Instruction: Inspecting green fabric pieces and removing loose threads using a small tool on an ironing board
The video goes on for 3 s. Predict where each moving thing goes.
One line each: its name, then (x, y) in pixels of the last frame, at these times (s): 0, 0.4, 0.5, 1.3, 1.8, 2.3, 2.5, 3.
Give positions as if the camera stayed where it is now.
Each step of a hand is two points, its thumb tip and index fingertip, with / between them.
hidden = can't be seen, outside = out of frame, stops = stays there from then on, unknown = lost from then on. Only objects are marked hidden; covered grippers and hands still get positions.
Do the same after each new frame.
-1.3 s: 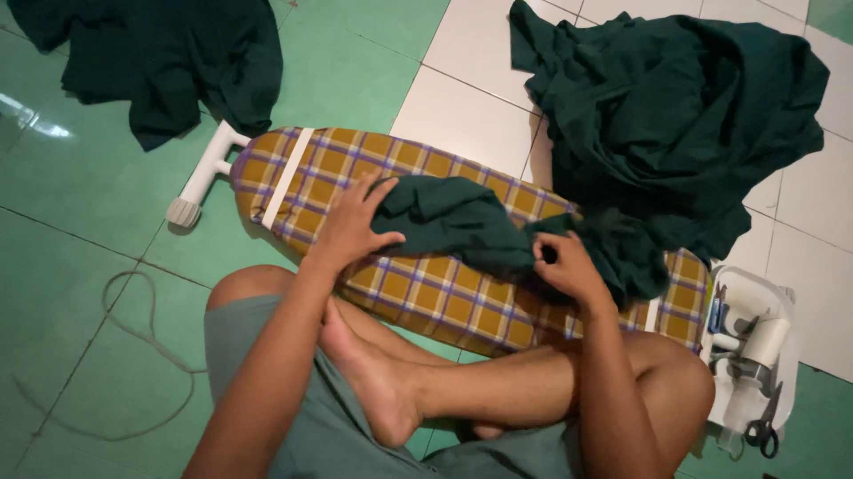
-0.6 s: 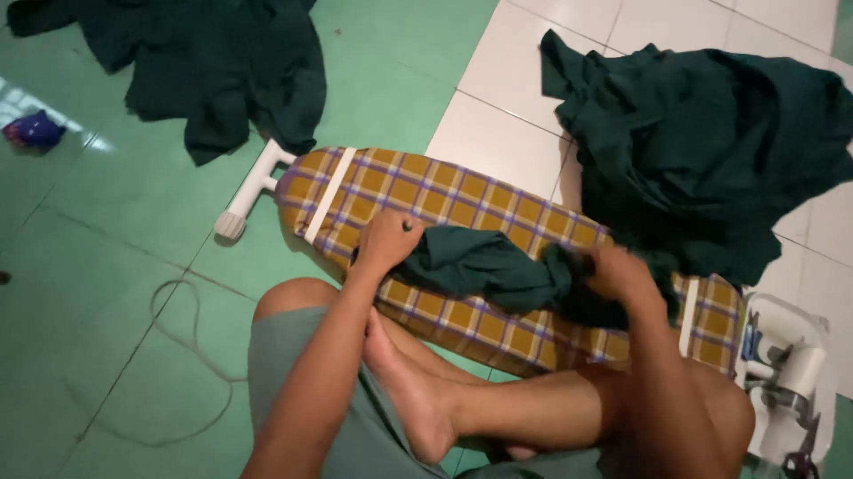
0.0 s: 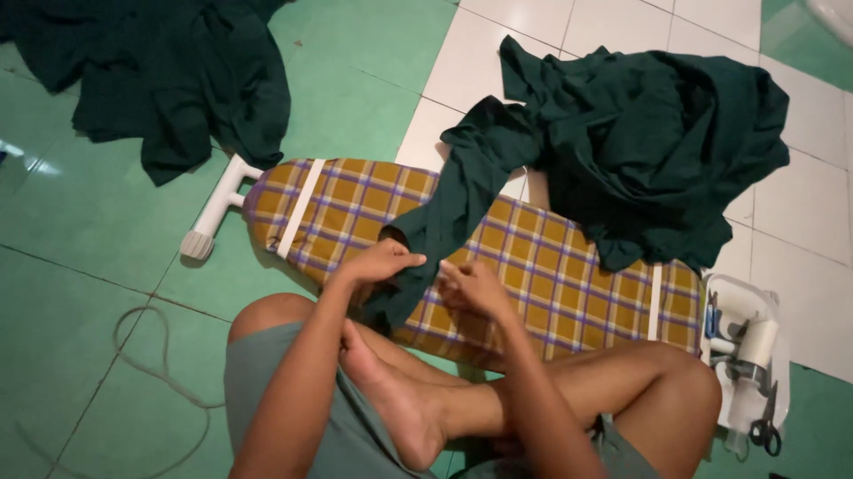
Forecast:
dark green fabric piece: (453, 206) (456, 208) (455, 212) (484, 233) (484, 230) (484, 226) (487, 229) (492, 233)
left hand: (420, 258)/(398, 269) (399, 231)/(394, 242) (387, 224)/(385, 236) outside unknown
right hand: (442, 269)/(447, 281) (466, 252)/(463, 253) (486, 257)/(488, 258) (548, 281)/(559, 259) (549, 277)/(559, 260) (548, 279)/(558, 260) (552, 282)/(560, 272) (569, 284)/(580, 276)

